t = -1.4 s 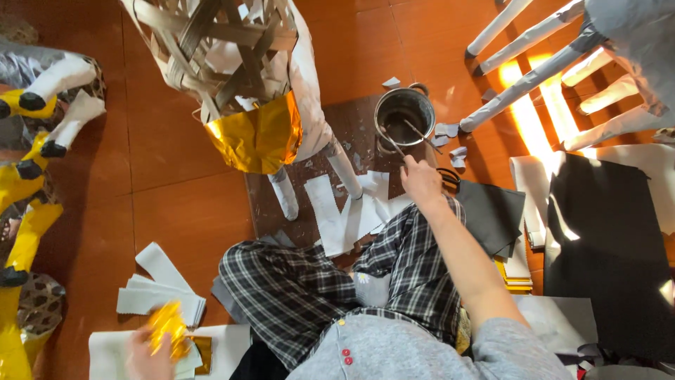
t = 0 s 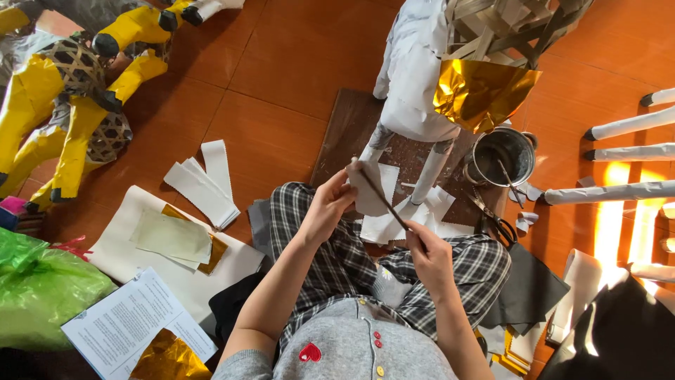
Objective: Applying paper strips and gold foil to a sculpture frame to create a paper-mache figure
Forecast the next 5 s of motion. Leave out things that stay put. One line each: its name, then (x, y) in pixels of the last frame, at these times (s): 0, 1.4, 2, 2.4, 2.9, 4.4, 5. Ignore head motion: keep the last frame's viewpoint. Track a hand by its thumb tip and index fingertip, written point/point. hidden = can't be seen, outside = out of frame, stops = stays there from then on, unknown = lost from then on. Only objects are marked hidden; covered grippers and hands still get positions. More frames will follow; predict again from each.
paper-covered bamboo horse figure: (454, 74) (454, 74) (454, 74) (454, 74) (462, 62) (470, 58) (478, 54)
gold foil piece with pale backing: (366, 187) (354, 169) (416, 163) (435, 140) (438, 142) (457, 121) (460, 119)
thin glue stick: (386, 203) (395, 211) (543, 211) stops
left hand: (356, 190)/(359, 163) (341, 172)/(350, 161) (401, 152)/(414, 156) (428, 84)/(446, 94) (419, 50)/(455, 69) (484, 26)/(472, 19) (495, 24)/(475, 22)
right hand: (411, 235)/(402, 224) (414, 246)/(408, 236) (479, 181)/(473, 169) (449, 151)/(440, 153) (459, 153)/(445, 155) (454, 124)/(461, 131) (448, 142)/(444, 113)

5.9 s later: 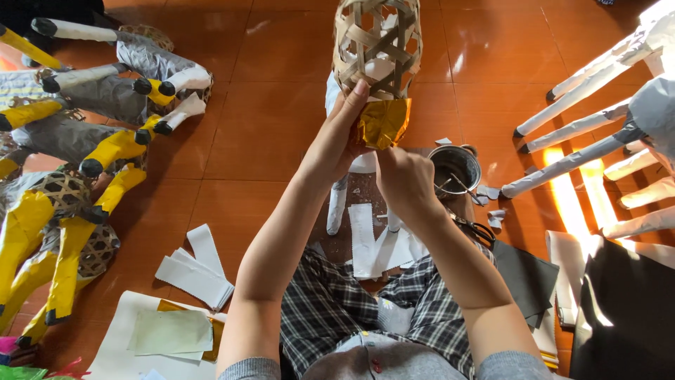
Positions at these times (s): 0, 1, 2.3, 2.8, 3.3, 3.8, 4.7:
left hand: (364, 83)/(363, 80) (358, 81)/(362, 73) (371, 133)/(380, 135) (368, 131)/(380, 137) (376, 141)/(376, 112) (342, 95)/(399, 99) (388, 139)/(389, 129)
right hand: (382, 155)/(380, 146) (380, 133)/(380, 149) (379, 161)/(379, 172) (381, 134)/(381, 155) (446, 106)/(420, 114) outside/(399, 25) outside/(411, 11)

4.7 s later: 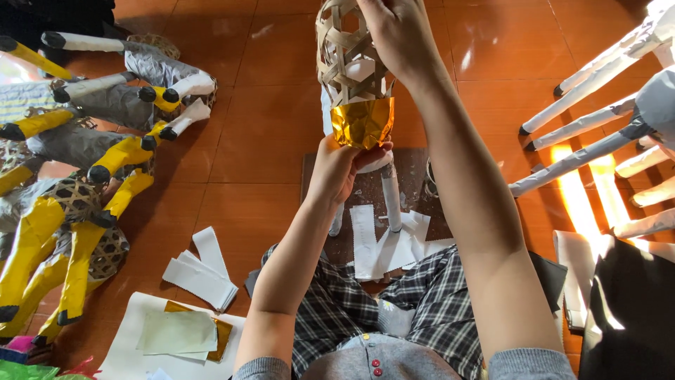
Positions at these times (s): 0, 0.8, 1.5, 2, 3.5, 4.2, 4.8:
white paper strip: (385, 253) (385, 253) (385, 253) (385, 253) (379, 248) (370, 237) (352, 160)
left hand: (377, 140)/(379, 130) (368, 137)/(374, 140) (361, 137)/(366, 134) (367, 133)/(375, 131) (355, 256)/(351, 252) (354, 243)/(351, 246) (338, 182)/(348, 157)
right hand: outside/(390, 12) (370, 145)/(370, 152) (374, 146)/(374, 149) (388, 203)/(380, 207) (388, 261)/(386, 254) (395, 210)/(366, 220) (388, 128)/(361, 140)

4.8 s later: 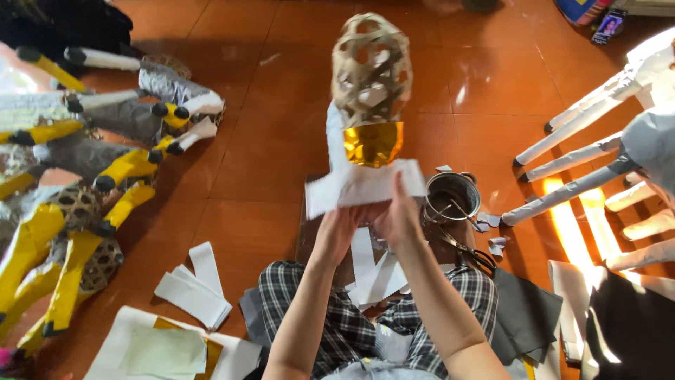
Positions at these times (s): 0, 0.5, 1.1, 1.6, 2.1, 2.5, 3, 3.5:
white paper strip: (365, 187) (318, 125) (349, 125) (378, 107) (419, 113) (423, 110) (370, 102) (366, 103)
left hand: (348, 207)/(357, 183) (335, 131)/(355, 134) (329, 111)/(348, 103) (322, 88)/(331, 101) (332, 60)/(364, 67) (360, 64)/(361, 60) (353, 71)/(342, 51) (312, 67)/(322, 44)
right hand: (399, 159)/(371, 168) (414, 111)/(396, 111) (420, 112)/(392, 103) (380, 93)/(371, 123) (381, 108)/(361, 109) (420, 102)/(390, 95) (409, 73)/(405, 53) (386, 72)/(411, 31)

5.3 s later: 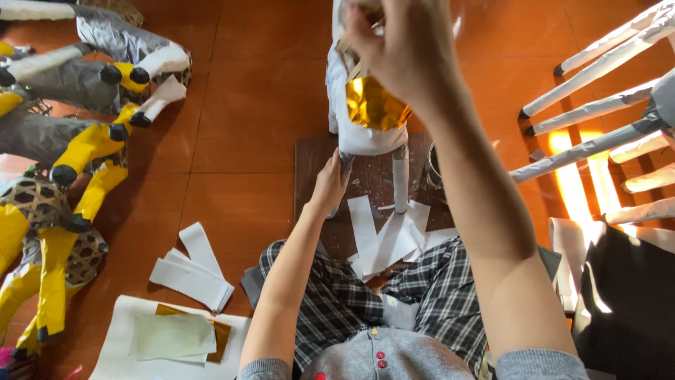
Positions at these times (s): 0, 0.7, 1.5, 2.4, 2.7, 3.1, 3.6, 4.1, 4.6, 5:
paper-covered bamboo horse figure: (371, 90) (362, 78) stops
thin glue stick: hidden hidden (456, 188) (442, 186) (440, 193) (409, 249) (372, 220) (397, 285) (387, 241) (359, 218)
left hand: (346, 169)/(341, 144) (332, 222)/(327, 209) (371, 244)/(349, 237) (358, 241)/(349, 238) (367, 244)/(350, 240) (366, 251)/(355, 246) (373, 255)/(369, 251) (366, 256)/(364, 258) (367, 248)/(363, 250) (367, 252)/(366, 251)
right hand: (347, 9)/(366, 10) (437, 161)/(439, 167) (464, 219)/(461, 209) (455, 215)/(446, 217) (449, 214)/(448, 211) (416, 259)/(411, 253) (386, 245)/(380, 233) (413, 301)/(405, 289) (405, 270)/(394, 249) (377, 239)/(370, 227)

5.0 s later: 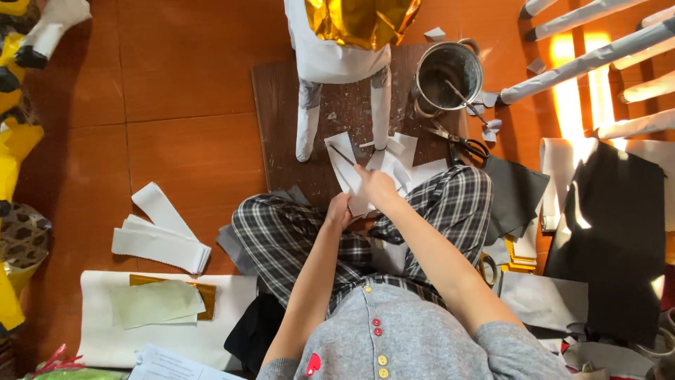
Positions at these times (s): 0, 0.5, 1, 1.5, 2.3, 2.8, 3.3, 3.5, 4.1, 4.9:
thin glue stick: (344, 156) (354, 150) (409, 168) (448, 105) (459, 109) stops
white paper strip: (344, 167) (348, 166) (344, 165) (344, 166) (349, 167) (357, 162) (375, 194) (381, 201) (394, 150) (350, 33)
left hand: (356, 194)/(354, 191) (355, 199)/(354, 195) (357, 194)/(353, 188) (355, 197)/(358, 192) (358, 197)/(357, 190) (358, 172)/(356, 165) (362, 206)/(371, 188) (364, 221)/(376, 207) (350, 235)/(363, 221) (295, 43)/(333, 12)
right hand: (367, 180)/(357, 168) (376, 178)/(367, 167) (424, 192)/(423, 180) (460, 135)/(464, 115) (443, 170)/(440, 165) (421, 172)/(417, 170) (394, 163)/(363, 171) (404, 160)/(368, 169) (438, 125)/(405, 123) (446, 29)/(388, 6)

